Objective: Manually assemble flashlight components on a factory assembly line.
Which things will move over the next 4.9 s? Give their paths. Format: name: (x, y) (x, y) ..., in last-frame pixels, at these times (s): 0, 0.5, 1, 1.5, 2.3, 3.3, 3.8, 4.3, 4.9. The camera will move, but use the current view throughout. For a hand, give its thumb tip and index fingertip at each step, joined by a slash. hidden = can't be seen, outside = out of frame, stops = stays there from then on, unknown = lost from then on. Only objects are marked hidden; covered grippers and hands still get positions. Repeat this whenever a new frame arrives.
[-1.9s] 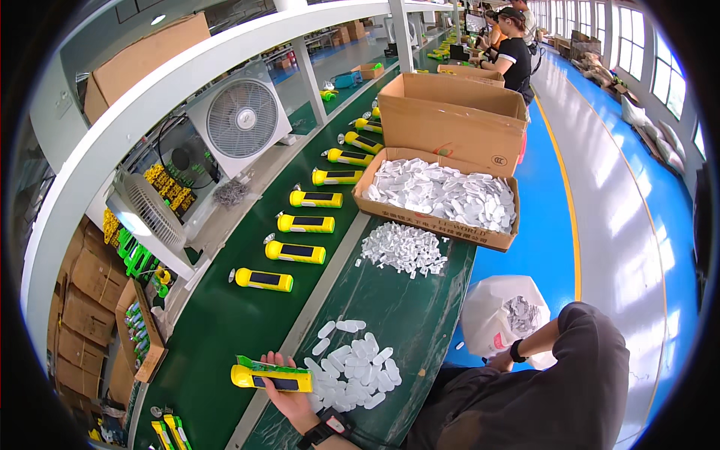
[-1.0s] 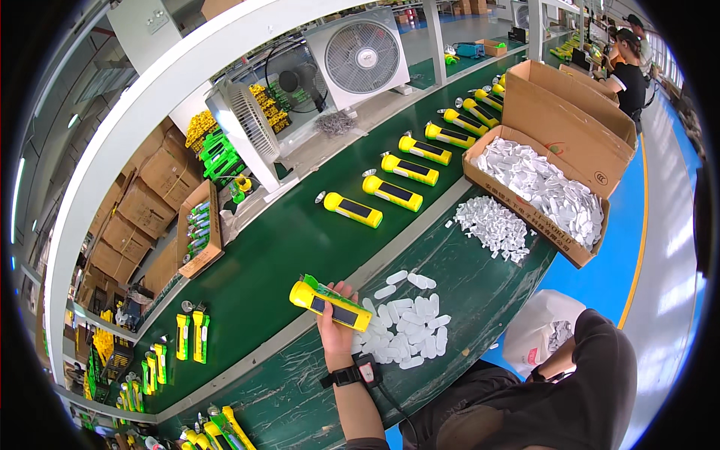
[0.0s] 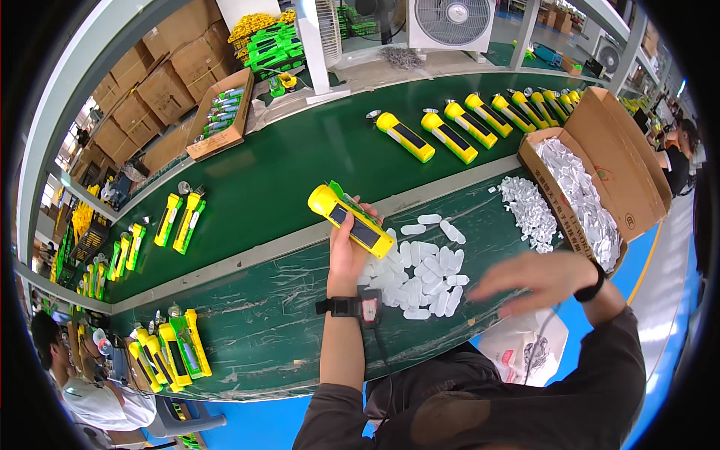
yellow and green flashlight: (350, 219) (348, 211) (360, 206) (356, 207) (352, 217) (335, 217) (357, 216) (359, 215) (354, 211)
white oval plastic cover: hidden hidden hidden hidden hidden (393, 183) (381, 189) (363, 204) (357, 219)
left hand: (350, 212)/(359, 198) (347, 211)/(363, 201) (336, 209)/(358, 192) (338, 210)/(351, 194) (356, 211)/(355, 200) (325, 212)/(329, 199) (367, 221)/(357, 199) (379, 220)/(364, 200) (388, 225)/(366, 196)
right hand: (502, 312)/(479, 296) (366, 240)/(360, 204) (385, 212)/(376, 192) (382, 214)/(367, 199) (376, 227)/(365, 219) (393, 190)/(391, 184) (385, 191)/(369, 167) (369, 201)/(370, 197) (360, 213)/(368, 212)

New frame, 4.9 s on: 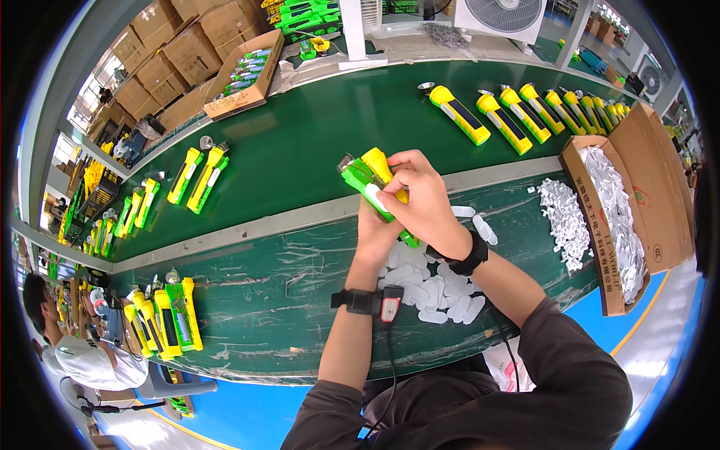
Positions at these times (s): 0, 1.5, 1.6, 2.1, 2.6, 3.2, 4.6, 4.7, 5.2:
yellow and green flashlight: (377, 191) (371, 196) (372, 196) (364, 198) (379, 213) (379, 203) (392, 185) (393, 189) (397, 192)
white oval plastic cover: (379, 201) (352, 190) (355, 190) (354, 194) hidden hidden hidden hidden hidden
small white switch button: hidden hidden hidden hidden hidden hidden (416, 163) (411, 165) (402, 176)
left hand: (413, 211)/(391, 176) (356, 190)/(371, 180) (353, 189)/(370, 178) (366, 191)/(366, 180) (381, 220)/(397, 199) (377, 212)/(392, 183) (407, 202)/(391, 164) (409, 202)/(392, 163) (414, 210)/(394, 165)
right hand: (383, 195)/(392, 194) (384, 216)/(388, 190) (384, 215)/(388, 188) (380, 224)/(378, 197) (385, 168)/(386, 198) (418, 157)/(422, 170) (420, 157)/(416, 157) (414, 161)/(411, 161) (404, 175)/(402, 171)

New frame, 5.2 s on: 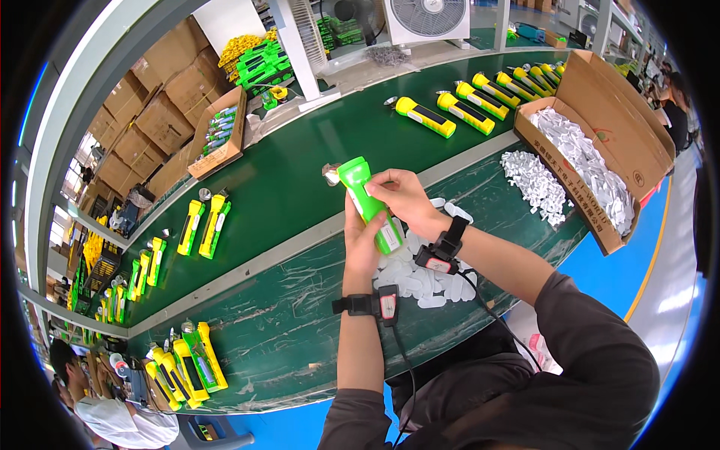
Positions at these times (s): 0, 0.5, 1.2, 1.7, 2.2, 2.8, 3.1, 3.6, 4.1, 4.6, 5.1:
yellow and green flashlight: (370, 205) (377, 205) (375, 208) (370, 203) (402, 140) (400, 126) (409, 123) stops
yellow and green flashlight: (214, 225) (214, 225) (214, 225) (214, 225) (214, 225) (214, 225) (214, 225) (231, 207) (278, 195) (371, 178) (332, 208)
white oval plastic cover: hidden hidden hidden (370, 192) (393, 143) hidden hidden hidden hidden hidden hidden
left hand: (385, 213)/(359, 180) (387, 215)/(363, 184) (378, 211)/(365, 186) (354, 208)/(367, 193) (365, 211)/(373, 193) (368, 212)/(369, 193) (355, 213)/(358, 195) (233, 234)/(207, 224) (233, 224)/(229, 220) (329, 200)/(353, 191) (327, 220)/(332, 208)
right hand: (368, 186)/(367, 184) (366, 189)/(366, 179) (388, 184)/(376, 196) (397, 240)/(391, 231) (425, 168)/(424, 141) (417, 154)/(415, 126) (425, 175)/(418, 130) (458, 203)/(442, 172) (445, 208)/(433, 188) (451, 205)/(449, 183) (348, 238)/(343, 214)

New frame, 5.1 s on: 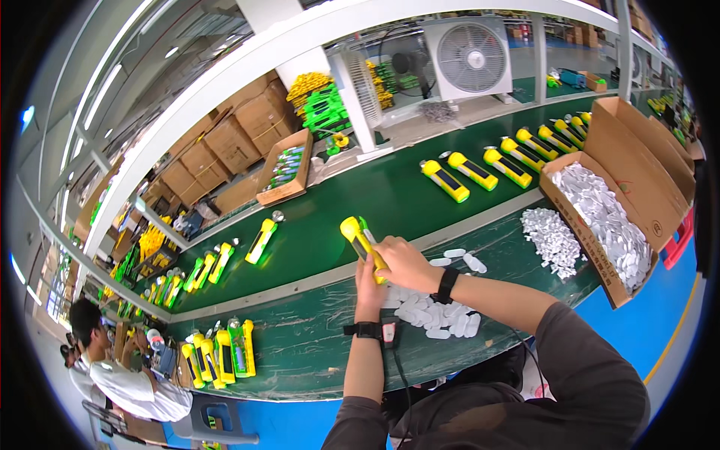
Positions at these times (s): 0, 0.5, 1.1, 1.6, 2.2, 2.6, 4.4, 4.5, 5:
white oval plastic cover: hidden hidden hidden hidden hidden hidden (408, 248) (401, 247) (383, 248)
left hand: (368, 257)/(374, 248) (364, 256)/(371, 241) (368, 256)/(372, 241) (375, 254)/(377, 239) (372, 259)/(377, 244) (384, 254)/(384, 245) (381, 256)/(382, 249) (381, 257)/(384, 250) (393, 253)/(388, 244)
right hand: (381, 273)/(380, 253) (394, 266)/(388, 244) (399, 259)/(393, 251) (408, 259)/(400, 249) (402, 267)/(397, 261) (408, 275)/(402, 263) (408, 251)/(400, 234) (404, 250)/(393, 232) (385, 246)/(389, 242)

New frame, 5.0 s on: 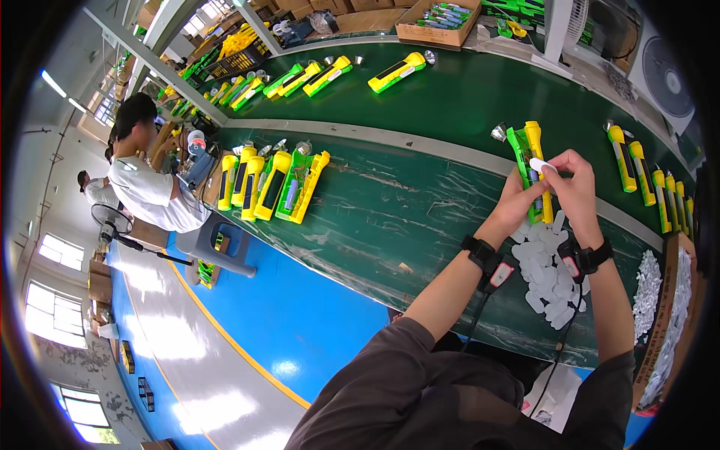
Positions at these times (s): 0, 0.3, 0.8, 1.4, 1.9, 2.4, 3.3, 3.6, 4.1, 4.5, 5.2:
white oval plastic cover: (542, 166) (547, 168) (524, 167) (519, 162) (511, 158) (519, 159) (510, 163) (515, 164) (512, 160) (515, 158) (543, 165)
left hand: (548, 180)/(542, 165) (549, 184)/(544, 166) (548, 184)/(541, 159) (536, 168)/(536, 156) (517, 155)/(538, 164) (515, 153)/(537, 160) (525, 158)/(533, 161) (530, 162)/(537, 166) (526, 171)/(531, 166) (527, 172)/(531, 162) (543, 180)/(550, 173)
right hand: (547, 167)/(551, 166) (554, 171)/(562, 170) (532, 164)/(538, 166) (547, 169)/(548, 149) (536, 202)/(541, 167) (539, 200)/(543, 170) (602, 222)/(607, 185) (606, 243)/(614, 211) (592, 252)/(598, 247) (595, 257)/(600, 249) (645, 278)/(651, 261)

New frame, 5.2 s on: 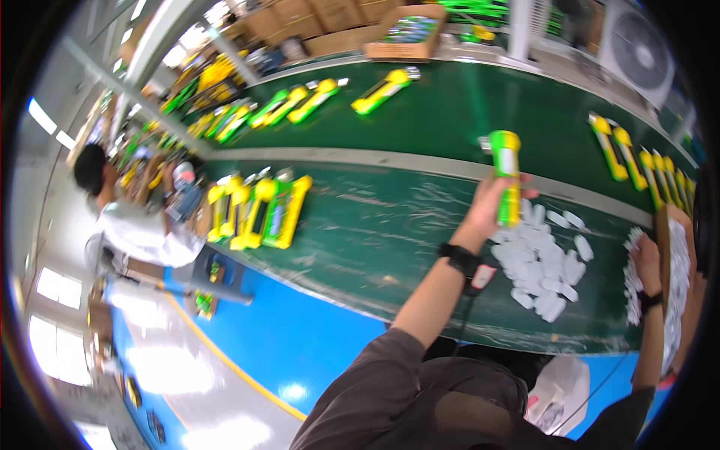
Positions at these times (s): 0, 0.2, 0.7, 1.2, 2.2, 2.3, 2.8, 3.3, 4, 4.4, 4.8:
yellow and green flashlight: (506, 178) (498, 177) (504, 173) (503, 171) (502, 168) (502, 167) (508, 170) (497, 166) (511, 146) (566, 114) hidden
white oval plastic cover: (507, 163) (499, 161) (508, 157) (515, 157) (493, 156) (493, 155) (498, 161) (487, 155) (511, 130) hidden hidden
small white switch button: hidden hidden hidden (565, 169) (510, 155) (510, 152) (514, 154) (502, 148) hidden hidden hidden
left hand: (508, 178)/(516, 170) (505, 177)/(505, 165) (509, 174)/(507, 158) (512, 180)/(501, 152) (513, 188)/(505, 150) (514, 189)/(505, 151) (518, 194)/(509, 154) (509, 183)/(500, 150) (484, 161)/(490, 153) (510, 161)/(516, 154) (495, 165)/(508, 159)
right hand: (634, 252)/(637, 234) (633, 244)/(636, 235) (625, 220)/(625, 215) (566, 178)/(564, 162) (512, 153)/(506, 153) (510, 150)/(507, 150) (510, 147)/(513, 136) (503, 143)/(499, 129) (519, 155)/(518, 132) (570, 115)/(575, 96) (432, 85)/(399, 68)

